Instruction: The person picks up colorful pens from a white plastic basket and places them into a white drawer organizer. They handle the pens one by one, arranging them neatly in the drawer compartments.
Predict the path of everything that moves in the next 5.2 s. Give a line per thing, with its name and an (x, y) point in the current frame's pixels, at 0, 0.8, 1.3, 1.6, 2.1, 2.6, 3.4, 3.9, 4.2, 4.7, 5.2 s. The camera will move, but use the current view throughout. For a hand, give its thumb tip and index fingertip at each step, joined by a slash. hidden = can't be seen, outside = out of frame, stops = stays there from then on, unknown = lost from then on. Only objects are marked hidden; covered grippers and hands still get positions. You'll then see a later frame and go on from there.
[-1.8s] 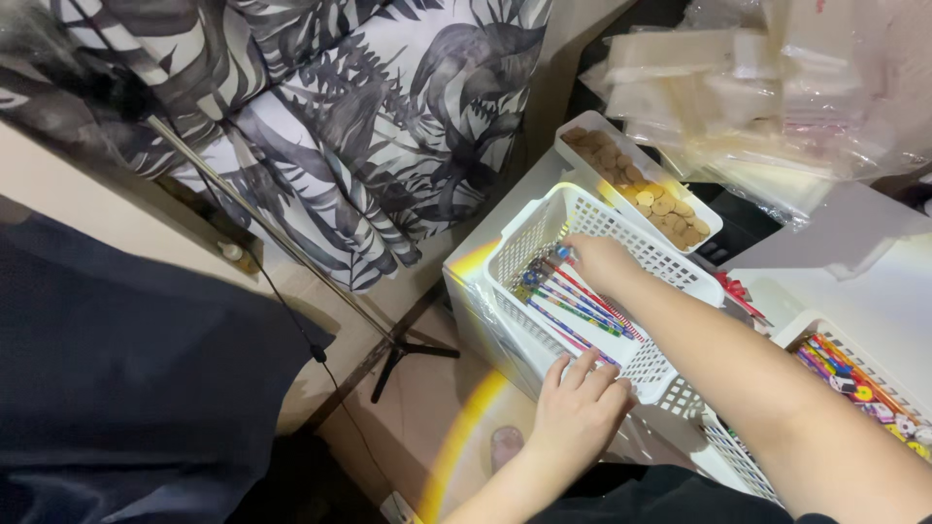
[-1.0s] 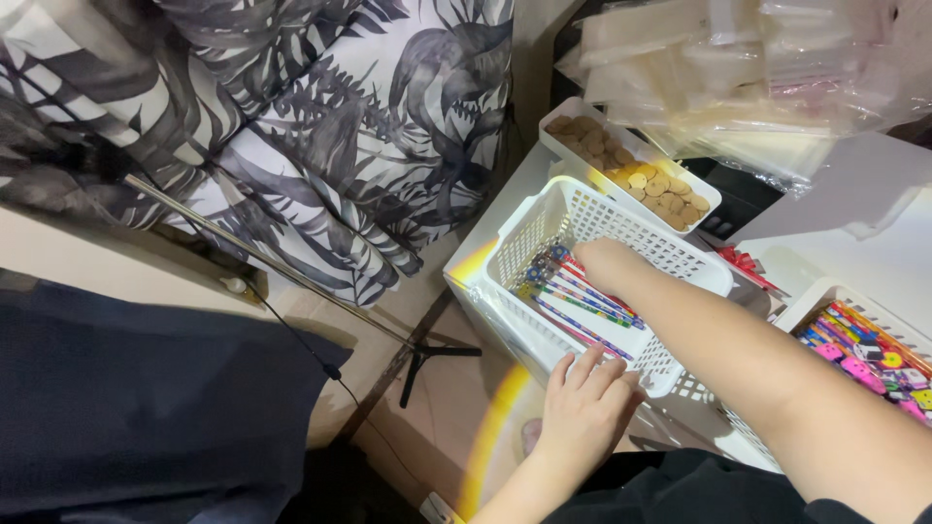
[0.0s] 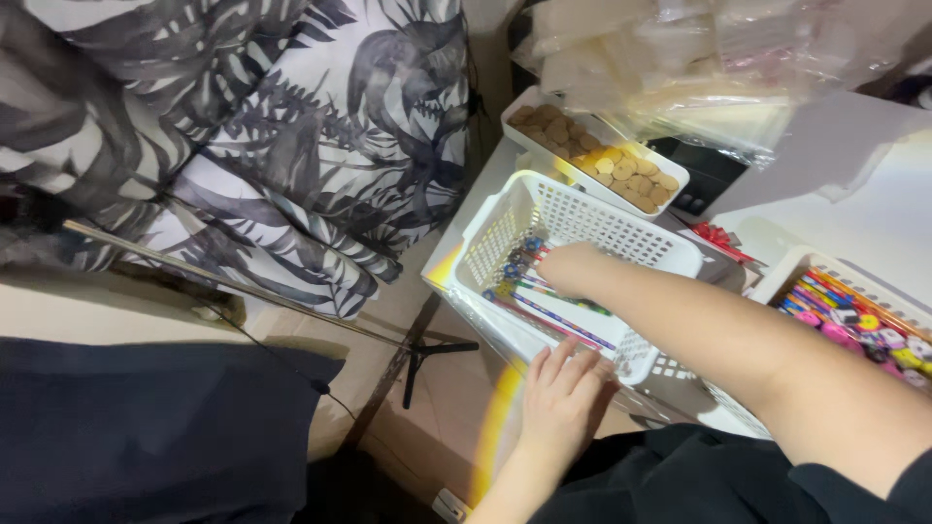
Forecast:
purple patterned pencil: hidden (761, 406) (818, 381) (759, 370) (695, 375) (758, 429) (695, 459) (670, 466) (659, 459) (607, 382) (570, 281)
white animal eraser topper: hidden hidden hidden hidden hidden (811, 364) (744, 381) (729, 386) (713, 382) (636, 305) (516, 240)
orange pencil: hidden hidden hidden (753, 372) (671, 427) (681, 440) (610, 486) (600, 493) (595, 486) (580, 405) (440, 432)
left hand: (614, 379)/(606, 369) (653, 396)/(648, 379) (843, 423)/(820, 377) (776, 370)/(783, 366) (685, 387)/(700, 395) (744, 445)/(742, 422) (675, 469)/(680, 451) (659, 476)/(664, 464) (654, 467)/(657, 449) (604, 402)/(605, 373) (449, 436)/(473, 424)
right hand: (559, 282)/(552, 281) (785, 432)/(777, 394) (827, 407)/(832, 406) (815, 401)/(807, 389) (798, 365)/(790, 344) (829, 377)/(804, 344) (753, 398)/(750, 376) (743, 405)/(734, 378) (726, 398)/(720, 373) (606, 378)/(591, 356) (542, 264)/(540, 250)

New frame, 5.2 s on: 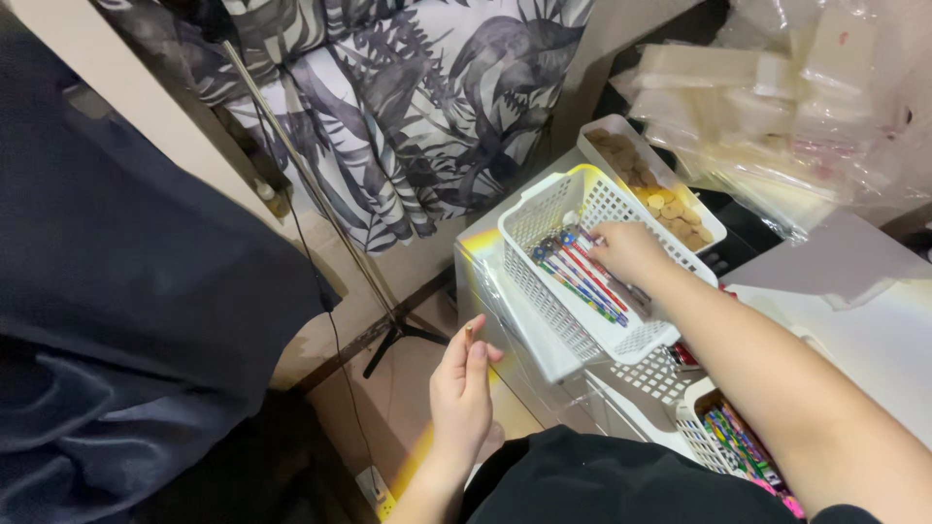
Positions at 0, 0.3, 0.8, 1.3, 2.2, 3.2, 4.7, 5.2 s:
purple patterned pencil: (612, 269) (601, 283) (609, 288) (608, 283) (641, 281) hidden hidden hidden
orange pencil: (469, 341) (430, 349) (465, 347) (448, 356) (673, 405) (651, 430) (648, 369) (616, 273)
pink animal eraser topper: hidden hidden hidden hidden (752, 392) (720, 397) (615, 271) (570, 213)
left hand: (478, 344)/(498, 346) (439, 357)/(451, 333) (470, 355)/(482, 333) (454, 362)/(465, 340) (685, 410)/(697, 387) (674, 427)/(689, 405) (633, 326)/(644, 308) (537, 346)/(530, 314)
right hand: (588, 250)/(588, 240) (601, 262)/(586, 262) (611, 297)/(604, 294) (594, 278)/(611, 278) (747, 401)/(754, 385) (718, 421)/(719, 384) (665, 382)/(659, 358) (631, 288)/(633, 299)

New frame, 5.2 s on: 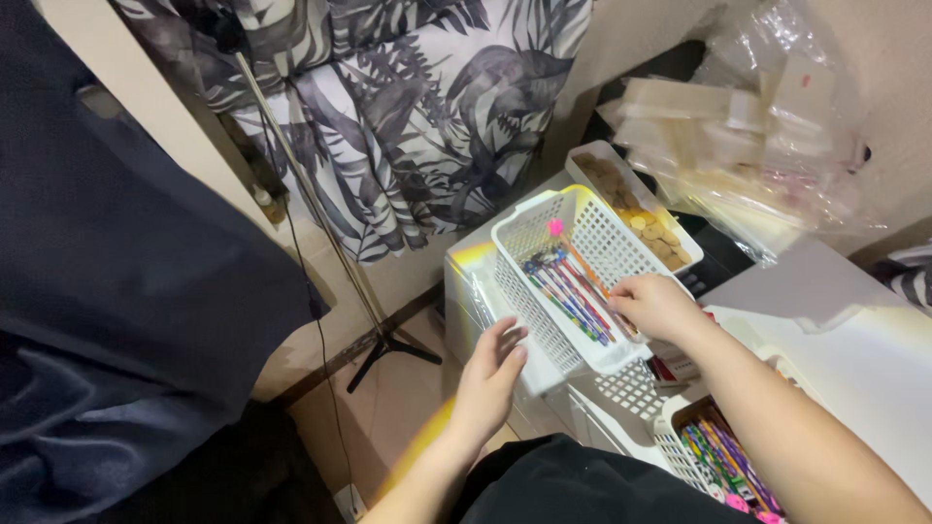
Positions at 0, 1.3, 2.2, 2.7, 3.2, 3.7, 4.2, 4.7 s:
orange pencil: (599, 285) (573, 297) stops
pink animal eraser topper: (556, 227) (537, 261) stops
purple patterned pencil: hidden hidden hidden (741, 439) (752, 469) (723, 466) (687, 445) (664, 440)
orange and green eraser topper: hidden hidden (828, 523) (862, 509) (863, 480) (807, 452) (753, 447) (728, 405)
purple patterned pencil: hidden hidden hidden (753, 449) (777, 486) (744, 480) (705, 461) (667, 460)
left hand: (521, 351)/(515, 321) (707, 476)/(717, 463) (746, 462)/(739, 459) (725, 429)/(716, 433) (733, 508)/(739, 514) (704, 508)/(707, 519) (671, 491)/(674, 508) (646, 485)/(646, 490)
right hand: (612, 300)/(615, 311) (768, 518)/(764, 484) outside/(822, 509) (857, 519)/(854, 493) (867, 492)/(866, 477) (805, 450)/(816, 451) (748, 448)/(734, 423) (729, 409)/(724, 392)

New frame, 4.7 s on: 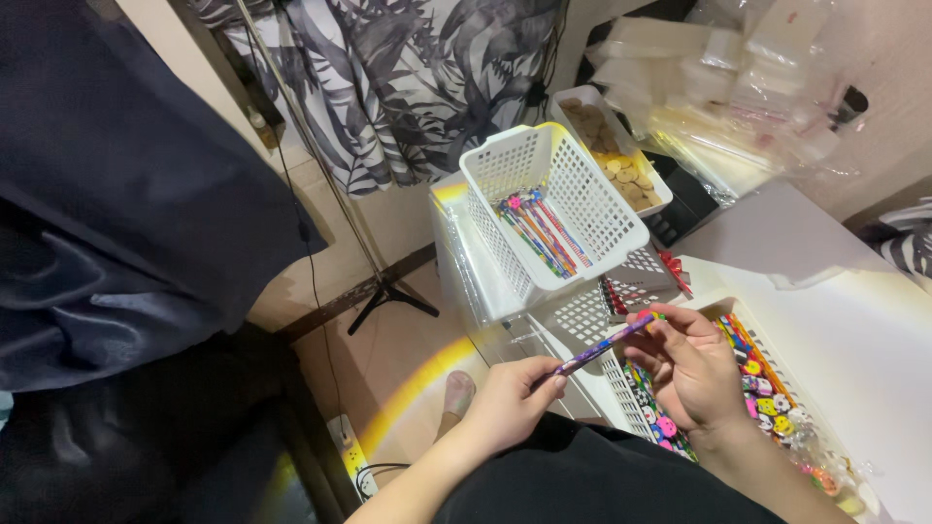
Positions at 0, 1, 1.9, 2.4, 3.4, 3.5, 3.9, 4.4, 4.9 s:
purple patterned pencil: (594, 351) (572, 264) (538, 242) (526, 247) stops
orange and green eraser topper: (651, 316) (617, 216) (504, 207) stops
purple patterned pencil: (585, 360) (549, 283) (451, 256) (554, 293) (638, 358) (632, 352) (615, 341) (589, 331) (567, 211)
yellow eraser topper: hidden hidden hidden hidden (702, 362) (698, 356) (678, 334) (643, 311) (624, 145)
left hand: (562, 378)/(564, 385) (531, 308)/(548, 293) (447, 301)/(457, 286) (533, 328)/(546, 309) (597, 368)/(612, 359) (591, 362)/(605, 353) (569, 358)/(584, 342) (550, 357)/(566, 335) (527, 314)/(521, 268)
right hand: (656, 325)/(655, 311) (597, 250)/(615, 198) (522, 225)/(512, 194) (674, 313)/(662, 303) (699, 371)/(695, 348) (699, 364)/(693, 341) (687, 340)/(679, 320) (652, 315)/(641, 298) (576, 207)/(570, 202)

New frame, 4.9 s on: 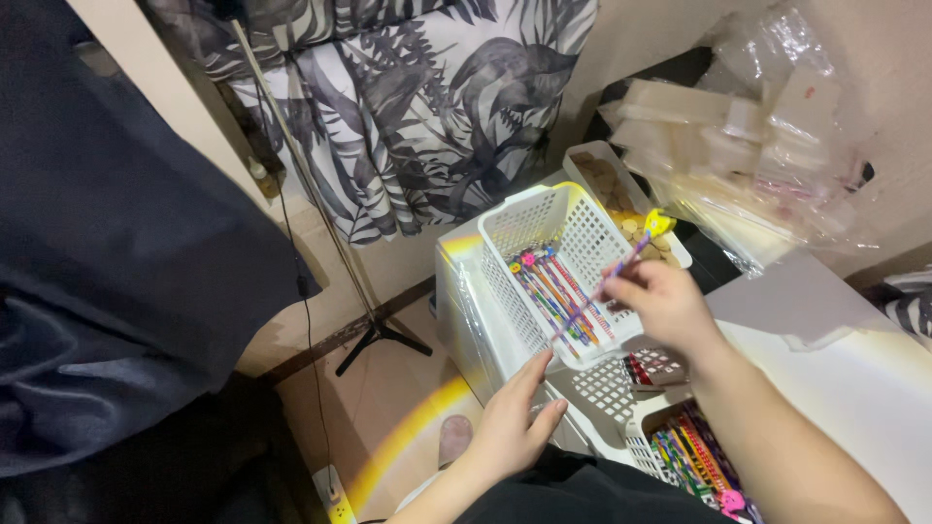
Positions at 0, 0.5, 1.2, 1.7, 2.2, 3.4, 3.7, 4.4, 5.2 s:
purple patterned pencil: (599, 288) (553, 303) stops
yellow eraser topper: (658, 223) (523, 259) stops
orange pencil: hidden hidden hidden hidden hidden (661, 417) (672, 416) (666, 423) (601, 383)
pink animal eraser topper: hidden hidden hidden hidden hidden (758, 445) (755, 446) (716, 381) (651, 344)
blue patterned pencil: hidden hidden hidden hidden hidden (669, 404) (678, 407) (676, 416) (602, 374)
bunch of red and black pencils: hidden hidden hidden hidden hidden (651, 410) (657, 416) (646, 431) (577, 391)
left hand: (561, 403)/(551, 349) (528, 410)/(531, 383) (639, 497)/(648, 473) outside/(672, 520) outside/(671, 509) (683, 412)/(675, 423) (690, 427)/(684, 426) (682, 444)/(680, 447) (609, 397)/(610, 398)
right hand: (608, 284)/(599, 276) (543, 294)/(563, 290) (757, 442)/(747, 427) (697, 480)/(724, 474) (720, 473)/(725, 482) (777, 445)/(754, 437) (767, 457)/(758, 449) (735, 383)/(730, 369) (658, 348)/(660, 331)

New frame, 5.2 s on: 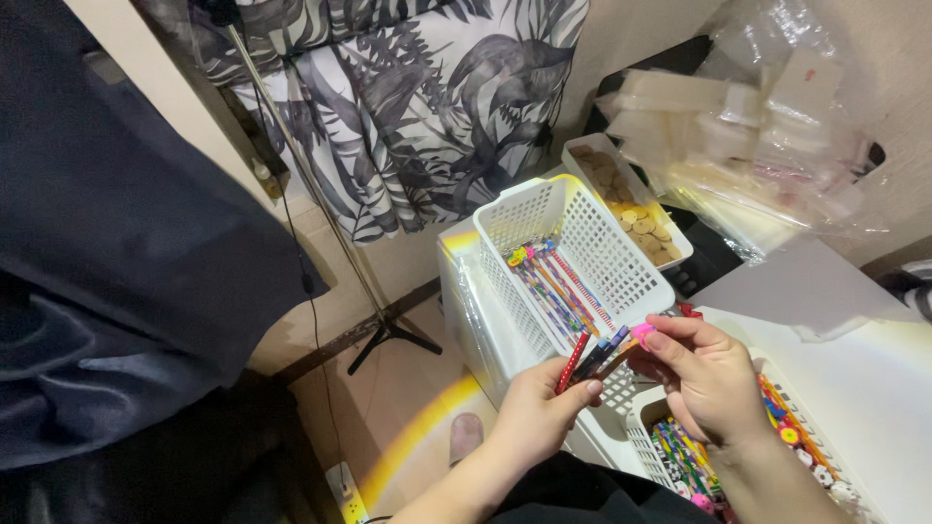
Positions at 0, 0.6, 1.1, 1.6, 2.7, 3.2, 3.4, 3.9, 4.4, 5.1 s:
orange pencil: (593, 374) (572, 298) (578, 287) stops
pink animal eraser topper: (644, 335) (629, 236) (554, 239) stops
blue patterned pencil: (590, 364) (513, 303) (458, 332) (553, 363) (674, 433) (667, 427) (656, 418) (608, 359) (574, 260) (585, 280)
pink animal eraser topper: hidden hidden hidden hidden (718, 400) (713, 401) (693, 392) (643, 324) (568, 201) (560, 237)
bunch of red and black pencils: (565, 381) (501, 319) (448, 340) (539, 363) (635, 449) (632, 435) (621, 429) (574, 386) (472, 358) (515, 354)
left hand: (596, 386)/(598, 387) (525, 309)/(535, 306) (475, 320)/(481, 313) (564, 353)/(560, 342) (657, 459)/(661, 461) (645, 450)/(651, 446) (638, 441)/(641, 439) (601, 387)/(605, 387) (487, 336)/(499, 327) (532, 344)/(528, 323)
right hand: (649, 338)/(651, 321) (620, 248)/(635, 216) (554, 244)/(546, 238) (714, 310)/(704, 297) (730, 402)/(711, 387) (721, 405)/(706, 383) (701, 395)/(686, 373) (604, 371)/(597, 365) (564, 237)/(569, 247) (626, 281)/(616, 264)

